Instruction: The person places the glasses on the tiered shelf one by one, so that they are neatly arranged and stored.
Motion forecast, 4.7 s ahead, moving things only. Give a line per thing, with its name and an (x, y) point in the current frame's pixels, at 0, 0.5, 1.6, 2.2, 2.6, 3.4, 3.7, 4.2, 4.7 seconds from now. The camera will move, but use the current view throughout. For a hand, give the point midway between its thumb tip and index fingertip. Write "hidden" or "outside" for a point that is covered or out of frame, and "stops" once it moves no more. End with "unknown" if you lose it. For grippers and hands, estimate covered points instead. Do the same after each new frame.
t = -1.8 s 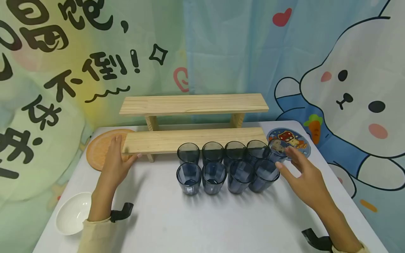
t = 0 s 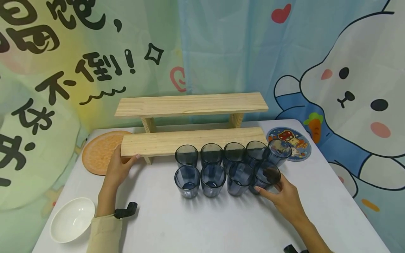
blue drinking glass: (265, 179) (273, 171) (264, 88) (258, 85) stops
right hand: (264, 177) (272, 170) (266, 93) (259, 88) (258, 86) (271, 83) (281, 99) (260, 155) (243, 171)

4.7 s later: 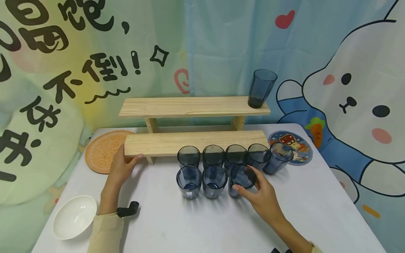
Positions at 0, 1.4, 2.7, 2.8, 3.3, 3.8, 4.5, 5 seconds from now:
blue drinking glass: (242, 181) (242, 182) (257, 134) (255, 126) (244, 93) (237, 88) stops
right hand: (245, 173) (243, 176) (258, 129) (256, 120) (246, 91) (239, 83) (240, 83) (243, 80)

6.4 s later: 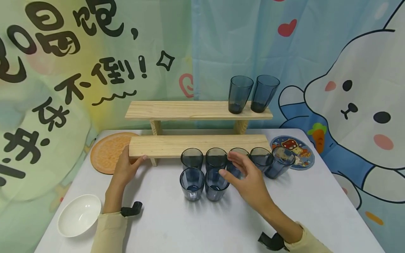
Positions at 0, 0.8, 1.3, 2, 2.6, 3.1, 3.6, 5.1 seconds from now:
blue drinking glass: (216, 184) (217, 184) (217, 185) (217, 185) (217, 186) (218, 186) (226, 161) (211, 95)
right hand: (230, 159) (221, 176) (220, 178) (220, 179) (220, 180) (220, 180) (227, 156) (214, 90)

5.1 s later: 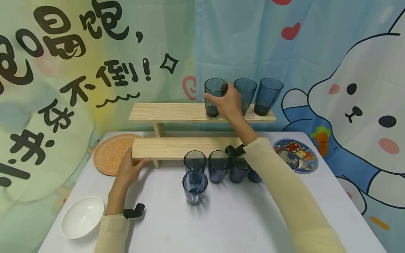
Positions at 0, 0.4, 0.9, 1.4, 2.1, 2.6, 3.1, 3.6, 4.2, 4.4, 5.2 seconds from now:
blue drinking glass: (195, 187) (195, 187) (195, 187) (195, 187) (195, 187) (195, 187) (195, 186) (195, 187) (195, 188) (195, 188) (193, 169)
right hand: (217, 93) (219, 89) (220, 88) (221, 90) (216, 120) (203, 163) (198, 179) (197, 179) (198, 182) (197, 182) (195, 162)

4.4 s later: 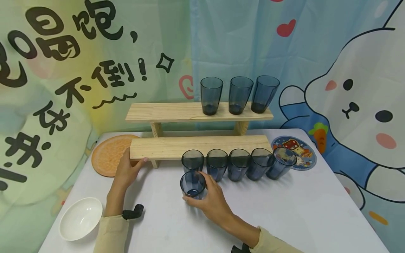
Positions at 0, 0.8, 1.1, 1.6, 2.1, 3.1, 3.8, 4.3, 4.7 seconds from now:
blue drinking glass: (193, 188) (190, 168) (191, 138) (188, 109) (181, 100) (181, 97) stops
right hand: (196, 182) (192, 162) (193, 131) (192, 101) (187, 91) (187, 87) (191, 104) (238, 124) (284, 138)

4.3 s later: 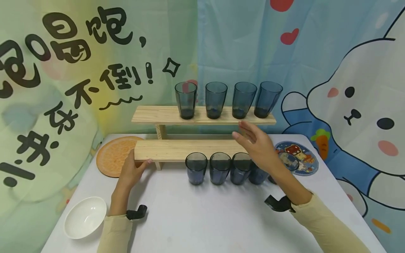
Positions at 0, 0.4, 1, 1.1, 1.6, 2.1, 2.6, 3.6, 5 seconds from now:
blue drinking glass: (286, 164) (286, 164) (284, 167) (284, 167) (284, 167) (284, 167) (290, 163) (254, 126) (159, 107)
right hand: (242, 127) (287, 142) (288, 159) (287, 160) (286, 162) (285, 162) (293, 158) (255, 121) (163, 99)

